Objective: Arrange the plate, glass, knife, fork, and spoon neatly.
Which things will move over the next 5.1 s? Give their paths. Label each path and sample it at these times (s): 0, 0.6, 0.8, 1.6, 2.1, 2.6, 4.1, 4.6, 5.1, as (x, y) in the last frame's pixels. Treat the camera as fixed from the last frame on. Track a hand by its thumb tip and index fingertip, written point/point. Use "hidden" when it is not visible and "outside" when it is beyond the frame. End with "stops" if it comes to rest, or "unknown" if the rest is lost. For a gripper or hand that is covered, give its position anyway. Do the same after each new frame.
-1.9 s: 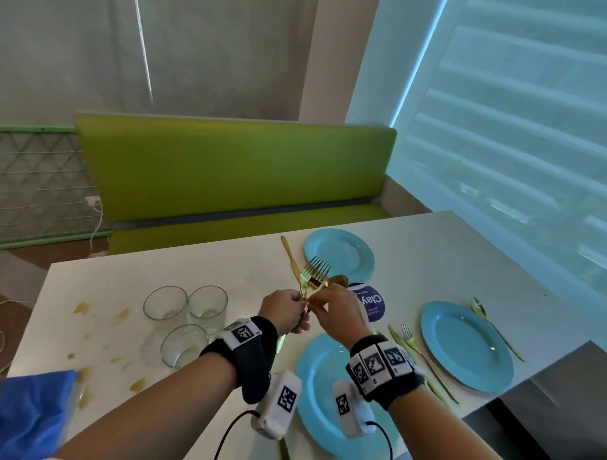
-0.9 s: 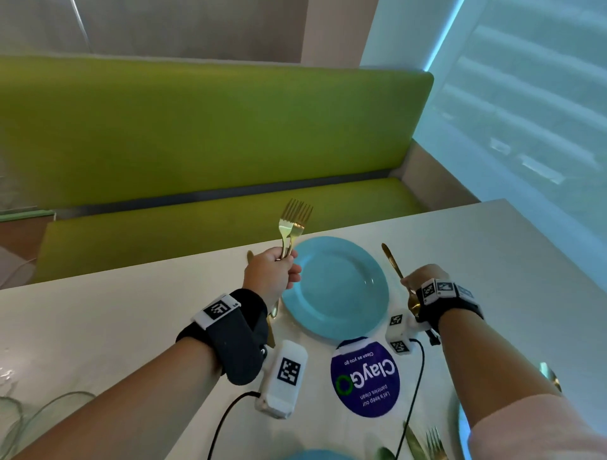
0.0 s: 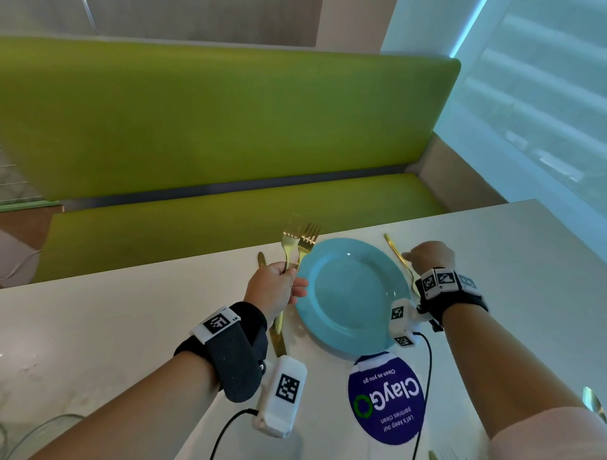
gold fork: (297, 267) (289, 314) (302, 299) (277, 281) (276, 294) (277, 303) stops
gold fork: (285, 271) (275, 296) (226, 256) (201, 268) (201, 288) (192, 447) outside outside outside
left hand: (290, 266)/(301, 268) (280, 290)/(290, 301) (230, 261)/(239, 263) (195, 271)/(212, 272) (201, 288)/(220, 289) outside outside outside outside
right hand: (402, 253)/(412, 266) (290, 302)/(285, 304) (314, 301)/(309, 306) (286, 291)/(283, 292) (267, 288)/(271, 294) outside outside outside outside

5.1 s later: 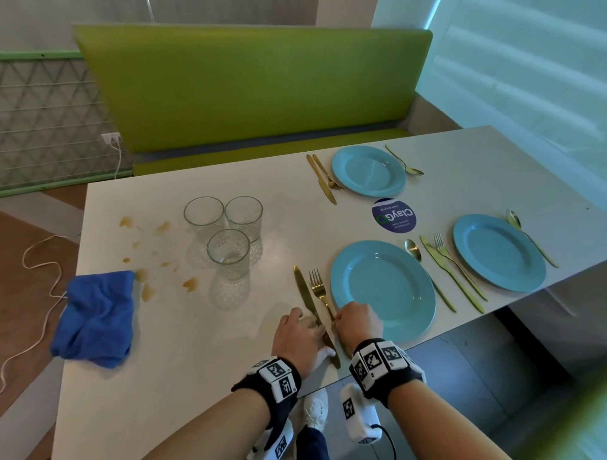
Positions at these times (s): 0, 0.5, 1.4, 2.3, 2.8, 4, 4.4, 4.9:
clear drinking glass: (230, 253) (230, 253) (246, 248) (309, 209) (428, 162) (480, 187) (483, 182) (483, 182)
clear drinking glass: (206, 218) (206, 218) (206, 218) (175, 187) (319, 113) (400, 165) (396, 168) (415, 177)
left hand: (339, 365)/(317, 360) (249, 268)/(243, 279) (208, 236)/(170, 228) (199, 194)/(161, 178) (344, 115)/(306, 102) (416, 171)/(386, 157) (411, 174)/(383, 161) (427, 186)/(397, 169)
right hand: (341, 317)/(340, 320) (291, 271)/(296, 259) (233, 267)/(256, 243) (295, 216)/(318, 200) (411, 165)/(436, 158) (465, 191)/(489, 193) (462, 189)/(513, 177) (409, 198)/(404, 180)

